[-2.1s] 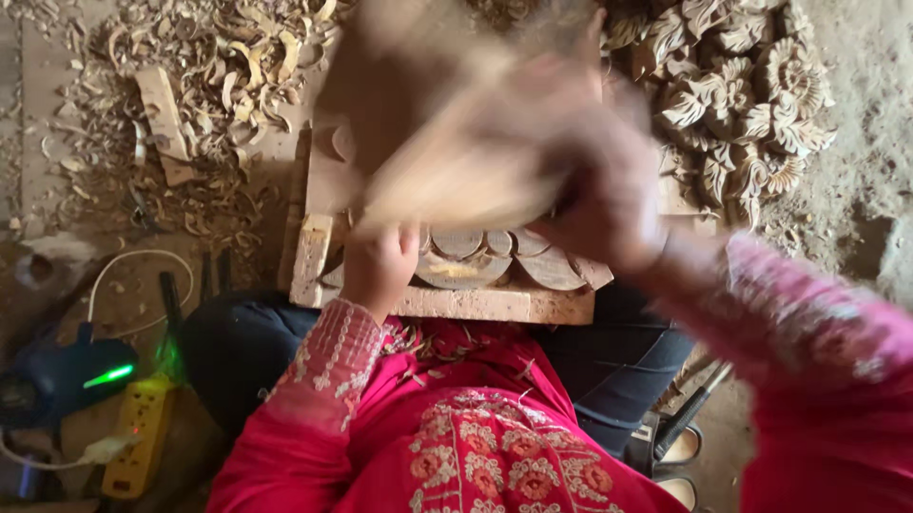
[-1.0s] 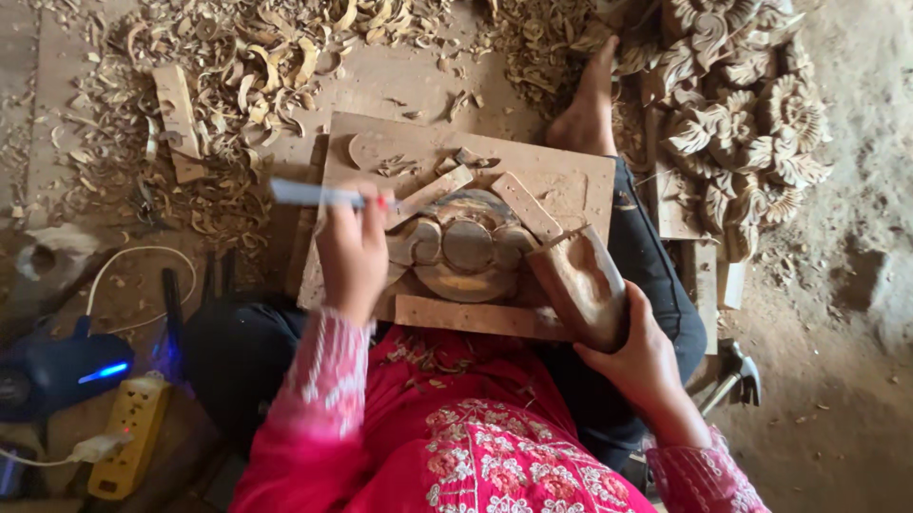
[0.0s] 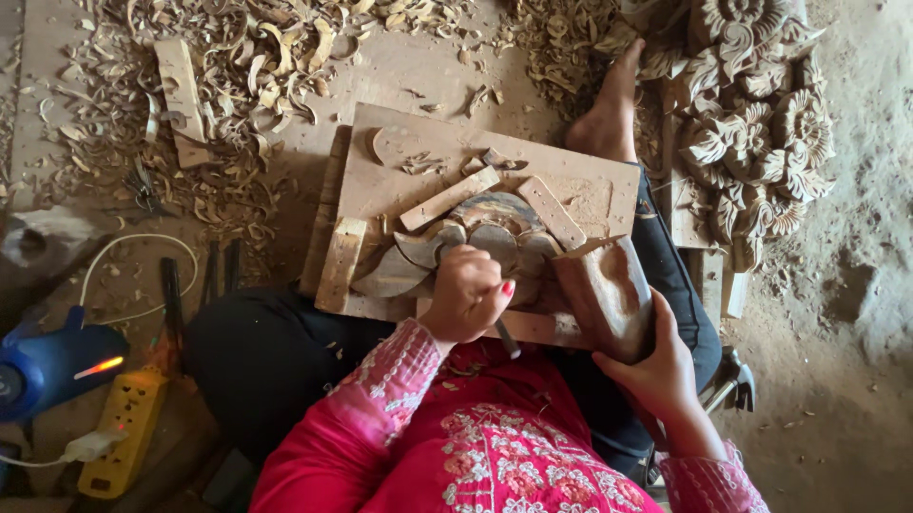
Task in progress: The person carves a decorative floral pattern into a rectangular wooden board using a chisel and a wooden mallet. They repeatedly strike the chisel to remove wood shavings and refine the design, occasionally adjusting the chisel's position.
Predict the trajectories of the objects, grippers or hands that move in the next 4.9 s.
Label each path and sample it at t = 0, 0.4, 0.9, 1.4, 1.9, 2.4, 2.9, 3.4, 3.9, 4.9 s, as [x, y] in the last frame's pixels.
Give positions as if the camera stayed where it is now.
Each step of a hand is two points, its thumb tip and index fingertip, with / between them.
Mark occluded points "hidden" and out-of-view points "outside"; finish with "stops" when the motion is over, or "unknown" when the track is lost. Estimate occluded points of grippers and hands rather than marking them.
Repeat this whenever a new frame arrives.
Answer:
wooden block mallet: [606, 299] [722, 388] [694, 350] [601, 328] [700, 308] [567, 283] [614, 269] [614, 315] [614, 317] [802, 421]
dark steel chisel: [488, 306] [513, 294] [544, 279] [541, 292] [538, 304] [465, 253] [396, 205] [565, 333] [544, 322] [569, 295]
left hand: [512, 283]/[479, 302] [519, 236]/[507, 272] [536, 246]/[524, 272] [534, 238]/[517, 264] [542, 269]/[520, 286] [525, 210]/[520, 249] [444, 196]/[458, 216] [553, 332]/[546, 319] [585, 351]/[567, 340] [587, 299]/[560, 302]
right hand: [598, 356]/[658, 286] [611, 395]/[700, 322] [594, 393]/[660, 340] [581, 382]/[648, 321] [626, 394]/[762, 310] [569, 368]/[627, 306] [582, 355]/[660, 271] [592, 366]/[662, 306] [591, 365]/[661, 308] [622, 413]/[719, 334]

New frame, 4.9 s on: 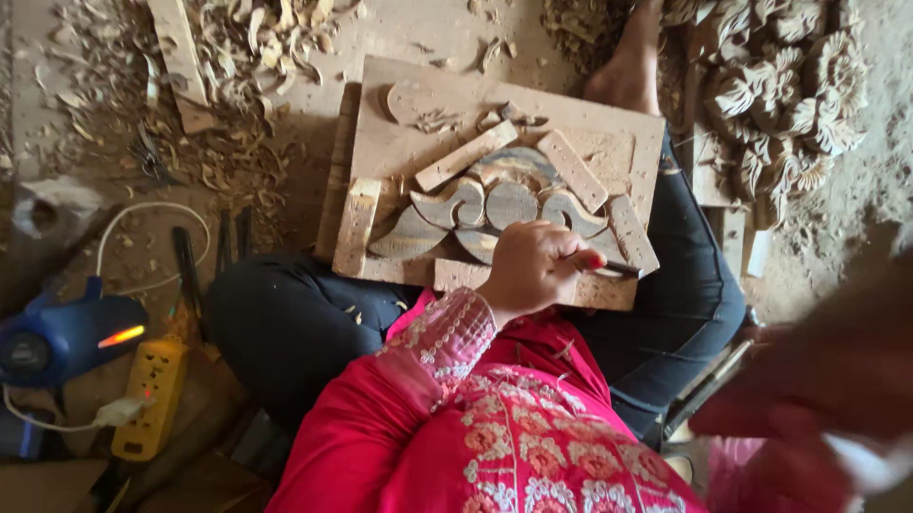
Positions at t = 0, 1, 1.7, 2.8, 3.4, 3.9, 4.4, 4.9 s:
wooden block mallet: [820, 378] [600, 276] [604, 276] [698, 352] [667, 314] [599, 277] [660, 260] [617, 285]
dark steel chisel: [582, 261] hidden [543, 292] [556, 284] [550, 222] [536, 253] [529, 269] [525, 192]
left hand: [601, 263]/[572, 269] [453, 248]/[454, 267] [578, 319]/[554, 306] [571, 287]/[548, 286] [553, 221]/[528, 245] [534, 218]/[511, 257] [540, 248]/[502, 271] [522, 175]/[500, 225]
right hand: [636, 377]/[735, 295] [582, 327]/[639, 261] [583, 326]/[644, 260] [630, 402]/[707, 336] [629, 385]/[730, 305] [583, 340]/[636, 269] [643, 315]/[701, 238] [599, 338]/[661, 269]

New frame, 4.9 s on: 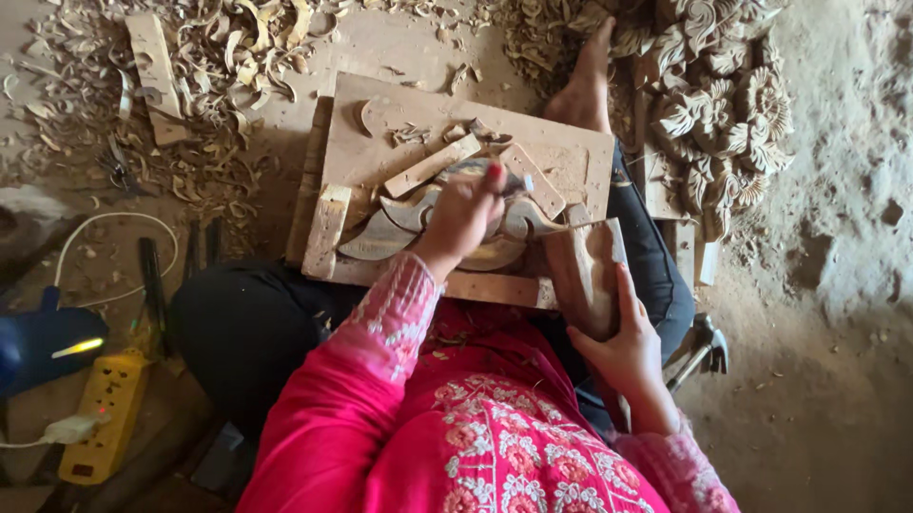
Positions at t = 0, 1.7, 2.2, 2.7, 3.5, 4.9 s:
wooden block mallet: [588, 281] [615, 281] [645, 302] [683, 324] [760, 439] [560, 266]
dark steel chisel: [496, 190] [395, 182] [520, 259] [516, 263] [521, 275] [411, 133]
left hand: [493, 173]/[474, 223] [393, 164]/[409, 193] [562, 301]/[556, 280] [549, 288]/[533, 276] [542, 296]/[525, 279] [435, 166]/[424, 155]
right hand: [572, 332]/[628, 264] [593, 369]/[669, 276] [613, 362]/[696, 288] [633, 405]/[741, 317] [567, 385]/[632, 317] [549, 325]/[607, 256]

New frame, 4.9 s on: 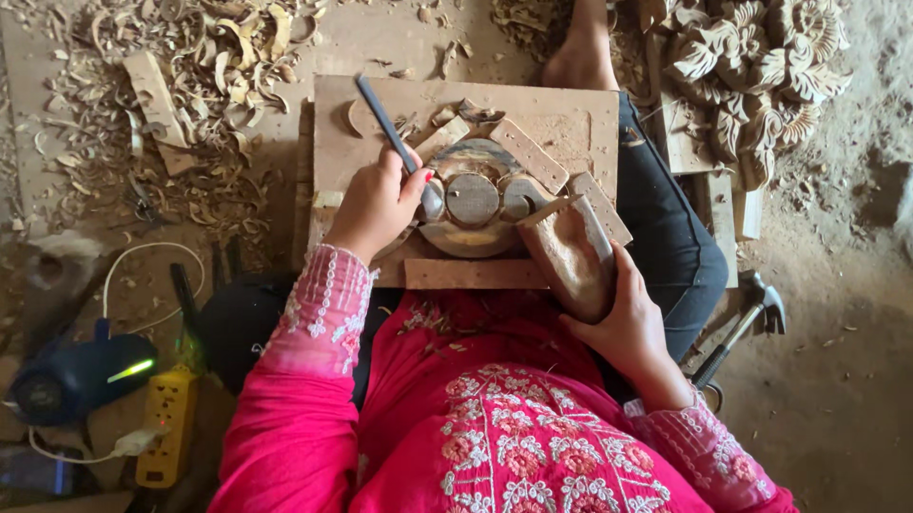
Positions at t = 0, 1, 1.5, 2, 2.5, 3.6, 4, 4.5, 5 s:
wooden block mallet: [571, 256] [630, 23] [592, 67] [622, 51] [587, 115] [559, 223] [692, 109] [531, 92] [611, 121]
dark steel chisel: [395, 143] [458, 123] [484, 141] [483, 142] [406, 222] [417, 152] [451, 174] [449, 175] [366, 173]
left hand: [424, 172]/[412, 162] [458, 167]/[444, 158] [467, 183]/[456, 161] [464, 192]/[456, 167] [422, 224]/[434, 211] [435, 187]/[428, 184] [453, 197]/[452, 165] [449, 202]/[444, 194] [410, 197]/[405, 199]
right hand: [565, 319]/[620, 241] [587, 71]/outside [617, 126]/[660, 29] [612, 138]/[653, 42] [596, 195]/[656, 102] [570, 285]/[604, 204] [590, 211]/[705, 115] [588, 150]/[622, 49] [604, 205]/[690, 116]

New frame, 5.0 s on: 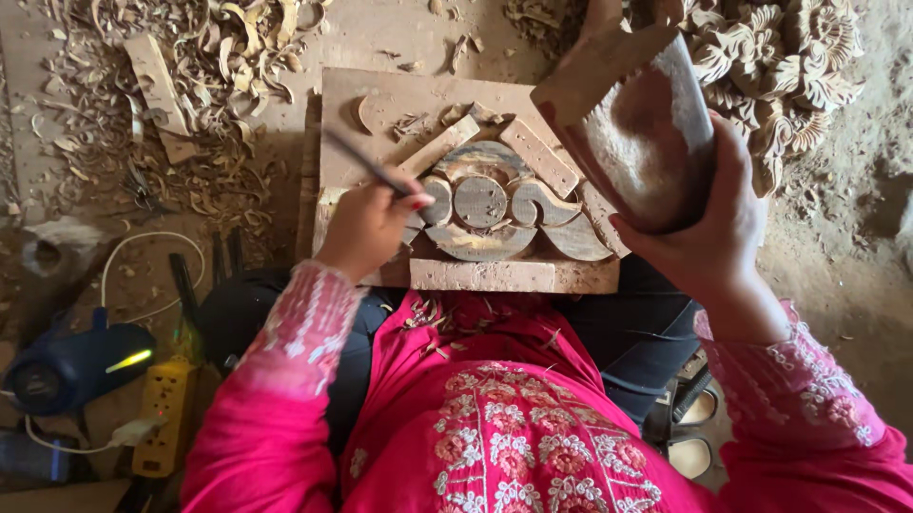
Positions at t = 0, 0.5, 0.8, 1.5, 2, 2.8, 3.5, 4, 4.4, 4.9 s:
wooden block mallet: [635, 131] [631, 108] [620, 150] [573, 275] [581, 274] [597, 268] [600, 273] [588, 277] [578, 268] [582, 265]
dark steel chisel: [378, 174] [458, 172] [375, 179] [473, 307] [386, 279] hidden hidden hidden hidden hidden
left hand: [422, 200]/[417, 201] [458, 201]/[450, 195] [410, 223]/[407, 224] [478, 322]/[469, 303] [390, 310]/[387, 310] [198, 323]/[191, 322] [204, 323]/[193, 320] [256, 324]/[244, 321] [250, 327]/[239, 325] [162, 291]/[153, 292]
right hand: [622, 217]/[720, 131] [593, 176]/[685, 88] [607, 232]/[693, 136] [573, 333]/[620, 258] [578, 331]/[629, 263] [587, 331]/[642, 266] [591, 333]/[643, 269] [579, 335]/[636, 272] [575, 325]/[627, 258] [576, 323]/[629, 258]

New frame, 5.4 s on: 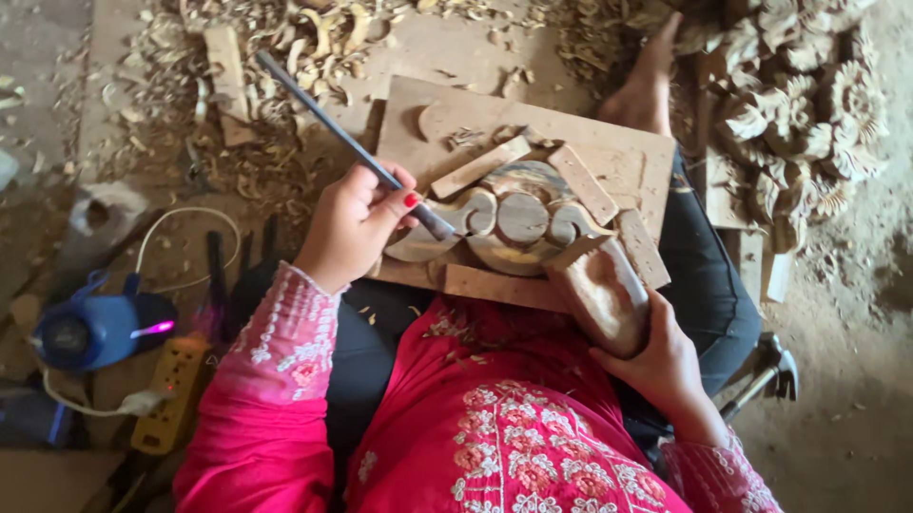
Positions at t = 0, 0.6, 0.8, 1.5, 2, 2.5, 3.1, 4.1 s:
wooden block mallet: [599, 295] [592, 297] [590, 299] [722, 164] [715, 135] [750, 288] [715, 295] [579, 160]
long steel gouge with flared tip: [357, 148] [504, 157] [507, 163] [509, 195] [499, 194] [330, 233] [379, 233] hidden
left hand: [407, 193]/[404, 184] [496, 202]/[486, 195] [493, 206]/[487, 202] [483, 215]/[492, 203] [477, 216]/[484, 204] [385, 249]/[386, 243] [414, 228]/[407, 218] [521, 274]/[524, 268]
right hand: [592, 352]/[648, 290] [587, 356]/[639, 292] [587, 357]/[639, 293] [654, 238]/[771, 188] [648, 223]/[739, 170] [707, 336]/[805, 308] [687, 342]/[770, 305] [611, 233]/[664, 140]

